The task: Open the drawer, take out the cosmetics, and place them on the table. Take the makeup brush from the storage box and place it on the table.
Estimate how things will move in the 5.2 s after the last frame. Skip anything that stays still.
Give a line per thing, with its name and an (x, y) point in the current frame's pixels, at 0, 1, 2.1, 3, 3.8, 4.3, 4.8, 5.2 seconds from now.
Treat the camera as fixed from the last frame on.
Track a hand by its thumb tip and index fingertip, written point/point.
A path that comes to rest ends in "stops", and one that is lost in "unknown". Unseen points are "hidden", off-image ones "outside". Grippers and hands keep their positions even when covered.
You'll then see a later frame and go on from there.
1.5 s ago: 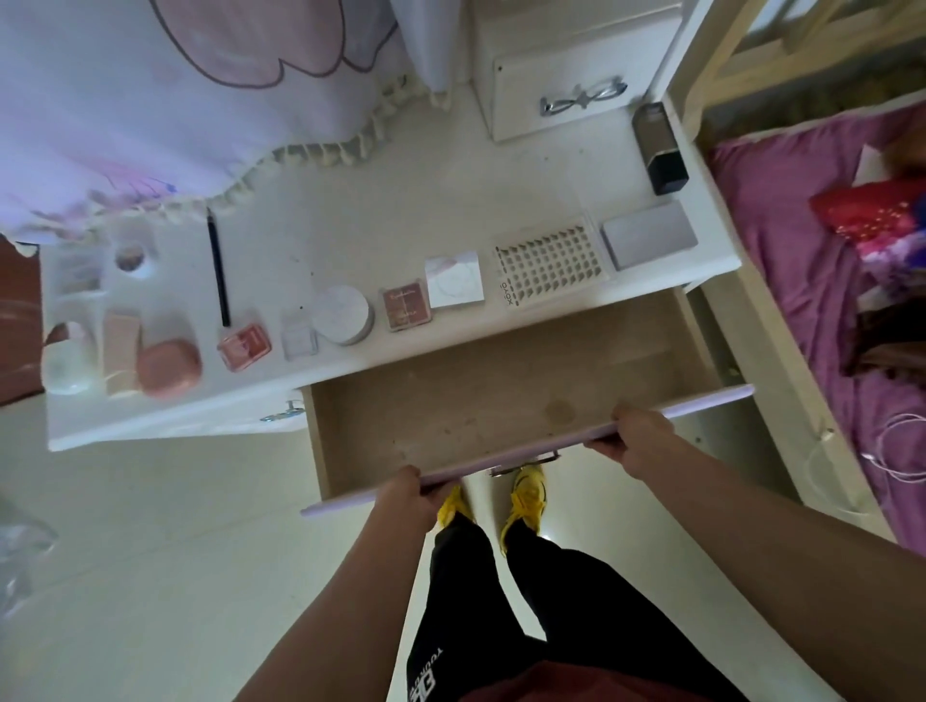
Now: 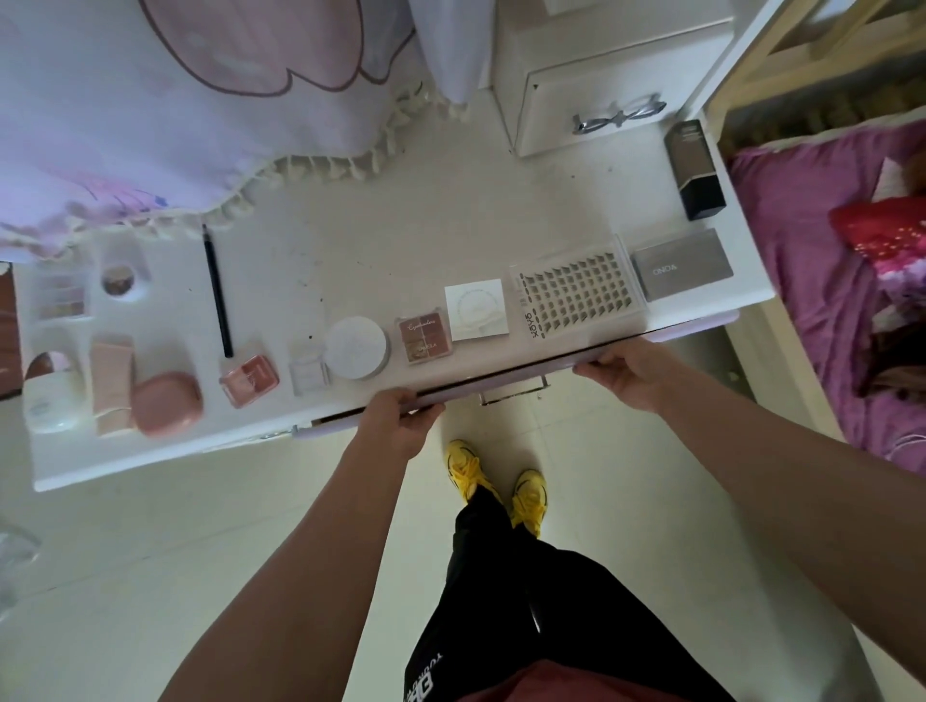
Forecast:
lilac-fronted vanity drawer: (518, 373) (504, 446) hidden hidden hidden hidden hidden hidden
left hand: (423, 396)/(420, 395) (135, 685)/(126, 647) unknown
right hand: (600, 373)/(590, 350) (294, 504)/(278, 485) unknown

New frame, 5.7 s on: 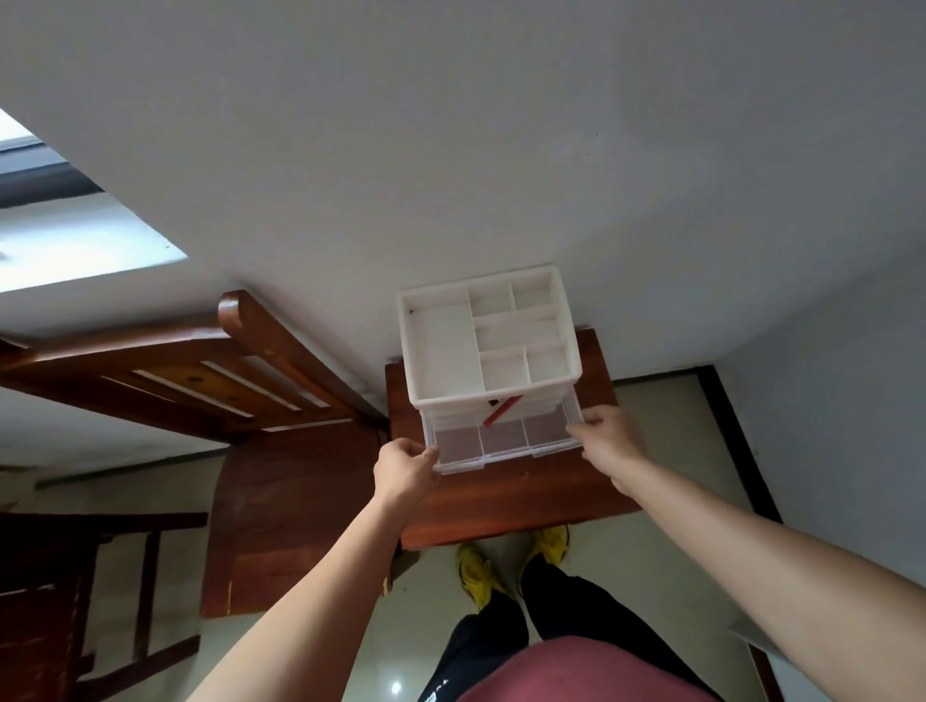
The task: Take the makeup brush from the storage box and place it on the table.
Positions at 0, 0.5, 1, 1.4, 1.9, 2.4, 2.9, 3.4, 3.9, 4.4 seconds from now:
bunch of red pencil, silver pen and small bottle: (502, 410) (502, 410) (502, 410) (490, 457) (492, 449) (578, 356) (651, 373) (668, 386) (675, 446) (619, 495)
bunch of black pencils and small bottle: hidden (466, 446) (466, 446) (466, 446) (466, 446) (491, 433) (506, 422) (533, 439) (533, 449) (496, 420)
left hand: (435, 447)/(431, 459) (439, 486)/(432, 490) (441, 484)/(432, 492) (439, 482)/(434, 490) (415, 466)/(420, 467) (475, 462)/(472, 440) (487, 431)/(472, 416) (518, 455)/(514, 442) (513, 472)/(515, 447) (483, 439)/(480, 437)
right hand: (568, 421)/(574, 416) (589, 451)/(594, 452) (542, 439)/(531, 422) (535, 434)/(510, 418) (526, 436)/(513, 432) (570, 367)/(568, 369) (612, 400)/(619, 418) (627, 416)/(632, 433) (622, 455)/(623, 458) (583, 473)/(580, 480)

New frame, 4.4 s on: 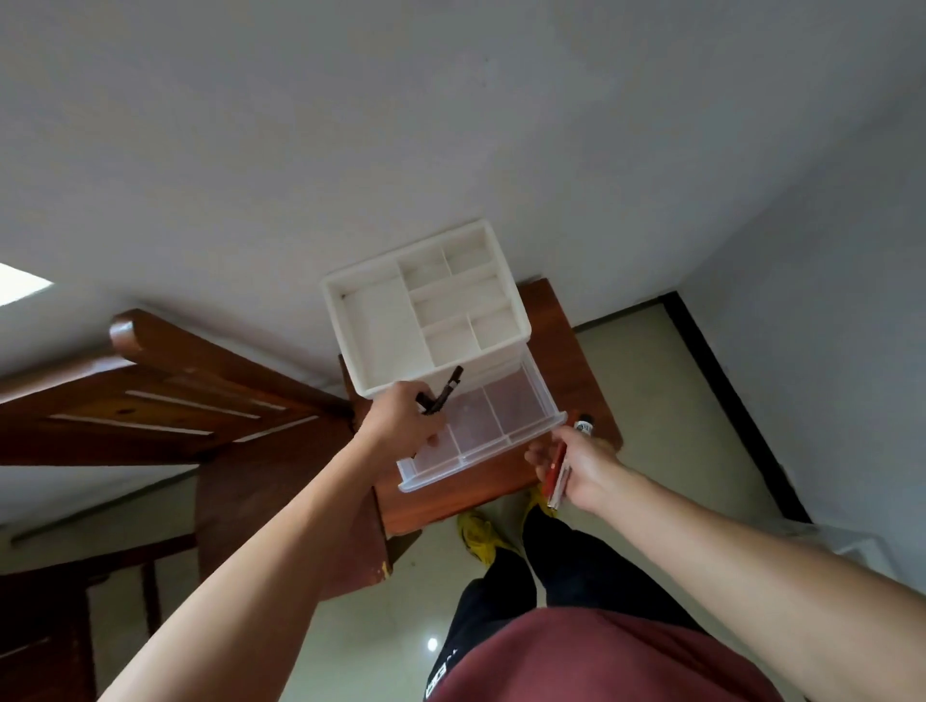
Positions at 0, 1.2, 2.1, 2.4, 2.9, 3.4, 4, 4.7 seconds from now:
bunch of red pencil, silver pen and small bottle: (563, 463) (445, 439) outside outside hidden hidden hidden hidden
bunch of black pencils and small bottle: (435, 402) (216, 499) outside hidden hidden hidden hidden hidden
left hand: (439, 417)/(435, 417) (268, 484)/(258, 494) outside unknown
right hand: (548, 431)/(546, 439) (419, 430)/(417, 433) outside outside unknown

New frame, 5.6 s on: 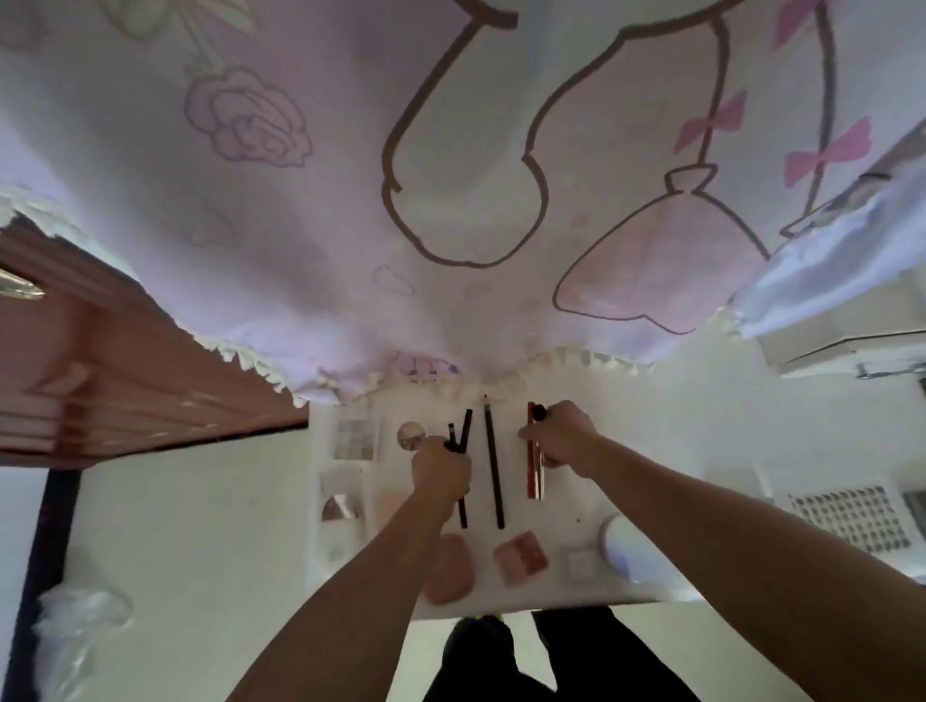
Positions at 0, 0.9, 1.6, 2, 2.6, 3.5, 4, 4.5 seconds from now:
bunch of red pencil, silver pen and small bottle: (535, 449) (524, 435) (526, 530) hidden hidden hidden hidden hidden
bunch of black pencils and small bottle: (460, 460) (467, 451) (468, 536) hidden hidden hidden hidden hidden
left hand: (455, 463)/(459, 461) (453, 450)/(439, 442) (219, 581)/(220, 537) outside unknown
right hand: (522, 433)/(534, 436) (533, 415)/(551, 420) (363, 476)/(357, 441) outside unknown

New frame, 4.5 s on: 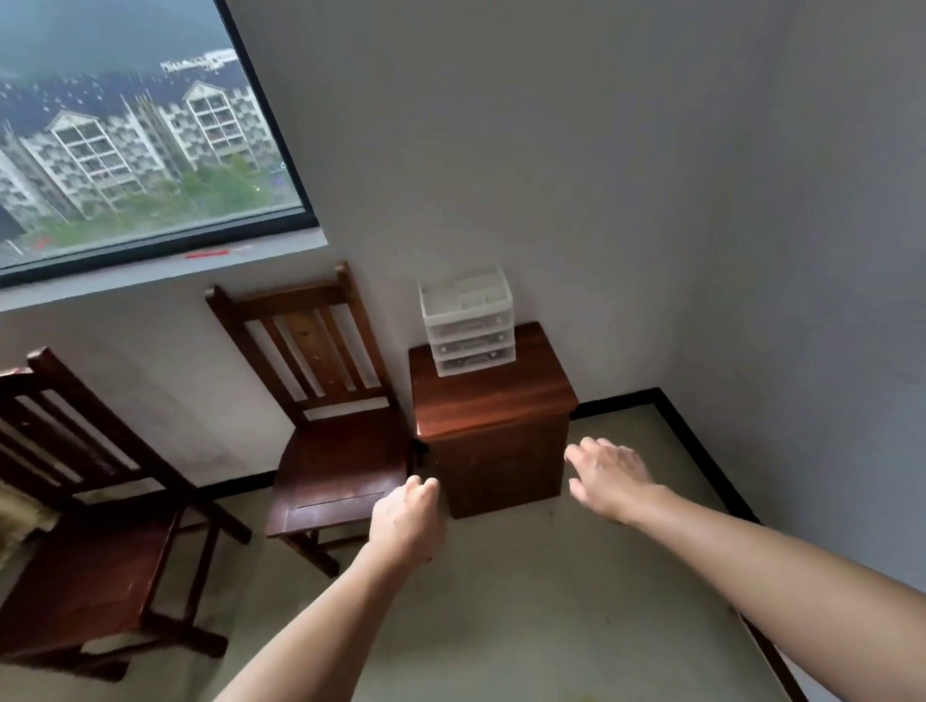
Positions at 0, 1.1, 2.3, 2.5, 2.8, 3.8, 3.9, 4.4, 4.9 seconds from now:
bunch of black pencil, cream tube and beige stick: hidden hidden hidden (464, 287) (464, 287) (453, 310) (453, 310) (464, 302) (493, 281)
left hand: (437, 507)/(431, 502) (435, 338)/(424, 339) (440, 372)/(444, 372) (442, 381)/(441, 382) (442, 384)/(441, 381) (440, 380)/(440, 378) (440, 380)/(440, 378) (431, 361)/(436, 361) (455, 355)/(458, 359)
right hand: (569, 472)/(571, 455) (509, 328)/(521, 322) (521, 354)/(524, 356) (523, 368)/(526, 365) (521, 367)/(524, 362) (487, 357)/(481, 356) (483, 357)/(482, 356) (482, 352)/(487, 357) (505, 335)/(505, 348)

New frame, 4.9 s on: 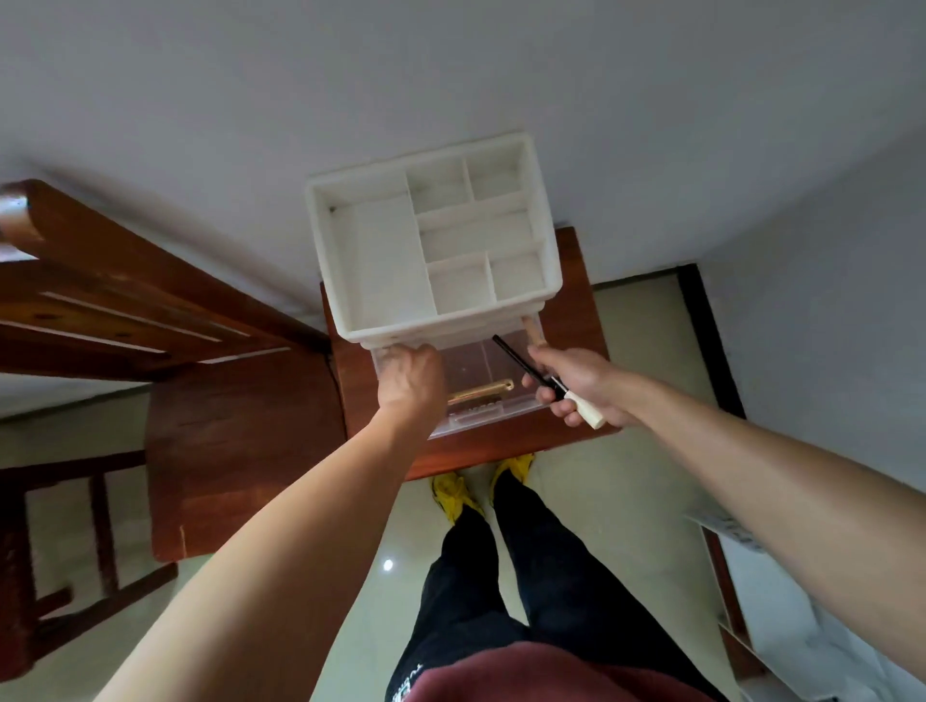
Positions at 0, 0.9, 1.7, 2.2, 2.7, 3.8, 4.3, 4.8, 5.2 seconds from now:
clear plastic organizer drawer: (472, 382) (472, 382) (472, 382) (472, 382) (467, 383) (444, 359) (444, 359) (444, 359) hidden
bunch of black pencil, cream tube and beige stick: (556, 386) (580, 373) (576, 363) (596, 391) (588, 449) (511, 418) (326, 688) outside hidden
bunch of gold, pink and mauve makeup tubes: (475, 395) (472, 390) (474, 398) (419, 395) (371, 441) (357, 390) (240, 489) outside outside
left hand: (419, 373)/(423, 367) (464, 396)/(469, 384) (463, 418)/(469, 395) (435, 409)/(439, 405) (385, 443)/(383, 440) (360, 391)/(364, 383) (218, 544)/(199, 533) outside outside
right hand: (528, 347)/(526, 384) (540, 338)/(520, 372) (536, 359)/(520, 361) (551, 360)/(551, 385) (587, 397)/(574, 406) (526, 358)/(519, 370) (367, 470)/(363, 493) outside outside

